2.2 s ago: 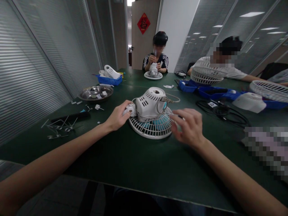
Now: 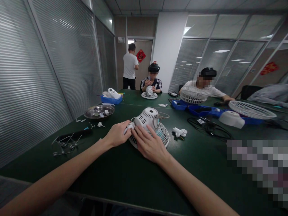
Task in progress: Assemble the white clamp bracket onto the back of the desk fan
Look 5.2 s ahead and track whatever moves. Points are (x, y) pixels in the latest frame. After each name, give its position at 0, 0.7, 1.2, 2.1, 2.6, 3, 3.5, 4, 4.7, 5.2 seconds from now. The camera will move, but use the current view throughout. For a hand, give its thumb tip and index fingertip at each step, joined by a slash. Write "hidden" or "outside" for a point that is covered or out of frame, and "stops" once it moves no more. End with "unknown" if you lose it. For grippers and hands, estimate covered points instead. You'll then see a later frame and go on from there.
white clamp bracket with teal knob: (130, 127) (146, 145) (147, 146) (149, 146) (149, 146) (149, 146) stops
left hand: (131, 129)/(131, 128) (140, 145)/(142, 139) (143, 138)/(141, 144) (145, 145)/(143, 140) (144, 141)/(142, 148) (143, 147)/(142, 140) (143, 148)/(143, 138) (143, 148)/(142, 139) (143, 146)/(143, 136) (143, 145)/(143, 144)
right hand: (138, 145)/(132, 131) (151, 144)/(148, 141) stops

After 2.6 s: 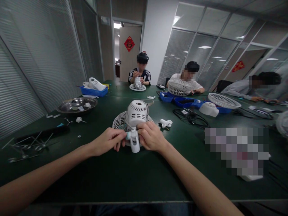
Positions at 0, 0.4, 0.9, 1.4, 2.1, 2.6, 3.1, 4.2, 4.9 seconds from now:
left hand: (128, 136)/(126, 143) (127, 142)/(126, 134) (127, 143)/(127, 132) (127, 143)/(127, 133) (127, 140)/(128, 130) (127, 139)/(127, 138) (127, 138)/(128, 137) (126, 141)/(122, 134) (125, 136)/(126, 135)

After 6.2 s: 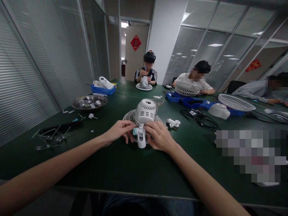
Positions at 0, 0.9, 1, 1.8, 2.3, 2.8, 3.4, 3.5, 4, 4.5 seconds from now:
white clamp bracket with teal knob: (141, 136) (140, 135) (136, 134) (126, 118) (125, 116) (125, 116) (123, 116) (123, 116) (125, 125) (133, 132)
left hand: (137, 127)/(137, 129) (135, 123)/(134, 137) (134, 121)/(131, 129) (127, 119)/(128, 110) (125, 117)/(129, 109) (124, 116)/(130, 108) (125, 118)/(126, 106) (126, 119)/(127, 106) (125, 111)/(125, 120) (133, 123)/(132, 126)
right hand: (149, 134)/(143, 129) (148, 133)/(142, 127) (147, 135)/(139, 128) (140, 138)/(136, 137) (140, 138)/(134, 136) (140, 138)/(133, 134) (140, 140)/(130, 132) (140, 140)/(130, 132) (144, 138)/(136, 130) (146, 135)/(144, 133)

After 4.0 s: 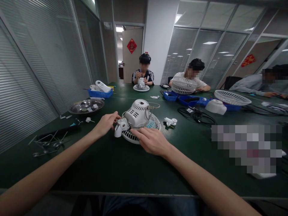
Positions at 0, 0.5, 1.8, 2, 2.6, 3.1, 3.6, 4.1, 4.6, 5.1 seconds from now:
white clamp bracket with teal knob: (121, 127) (129, 133) (136, 136) (137, 136) (137, 136) (137, 137) (136, 136) (135, 136) (133, 130) (133, 136)
left hand: (120, 113)/(121, 122) (128, 124)/(127, 128) (133, 132)/(133, 135) (133, 129)/(132, 138) (133, 130)/(135, 134) (134, 132)/(134, 140) (131, 140)/(134, 129) (132, 131)/(134, 130) (130, 132)/(132, 135) (129, 130)/(131, 133)
right hand: (140, 138)/(131, 131) (141, 136)/(139, 133) (142, 134)/(142, 133) (143, 134)/(141, 133) (143, 133)/(142, 132) (144, 134)/(142, 132) (142, 133)/(142, 133) (142, 137)/(140, 130) (137, 136)/(139, 130) (142, 134)/(140, 131)

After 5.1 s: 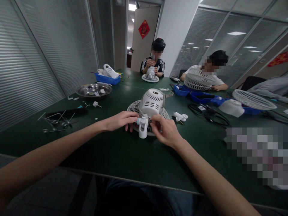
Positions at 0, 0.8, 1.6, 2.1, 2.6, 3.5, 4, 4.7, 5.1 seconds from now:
white clamp bracket with teal knob: (143, 126) (147, 127) (149, 127) (146, 126) (145, 123) (146, 126) (144, 125) (130, 106) (130, 104)
left hand: (140, 119)/(141, 123) (139, 119)/(140, 120) (143, 129)/(143, 120) (142, 127)/(143, 124) (139, 118)/(137, 129) (141, 124)/(143, 118) (139, 115)/(138, 124) (133, 107)/(133, 105) (131, 103)/(131, 99)
right hand: (152, 126)/(151, 122) (153, 126)/(152, 124) (156, 127)/(154, 125) (154, 128)/(152, 125) (153, 125)/(151, 124) (153, 126)/(151, 124) (151, 126)/(149, 123) (143, 128)/(136, 123) (144, 127)/(138, 126)

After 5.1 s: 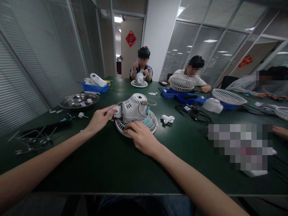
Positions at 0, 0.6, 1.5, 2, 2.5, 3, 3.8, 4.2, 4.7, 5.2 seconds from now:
white clamp bracket with teal knob: (116, 112) (115, 112) (125, 128) (128, 130) (128, 131) (128, 130) (132, 133) (133, 133) stops
left hand: (116, 111)/(117, 106) (116, 108)/(111, 115) (121, 131)/(125, 116) (125, 124)/(124, 132) (122, 127)/(126, 128) (123, 127)/(126, 129) (126, 134)/(128, 132) (127, 136)/(130, 130) (127, 134)/(129, 129) (127, 135)/(127, 133)
right hand: (131, 134)/(124, 133) (133, 136)/(125, 132) (147, 124)/(143, 125) (135, 133)/(134, 129) (136, 131)/(135, 127) (136, 131)/(134, 128) (138, 134)/(136, 130) (138, 131)/(140, 133) stops

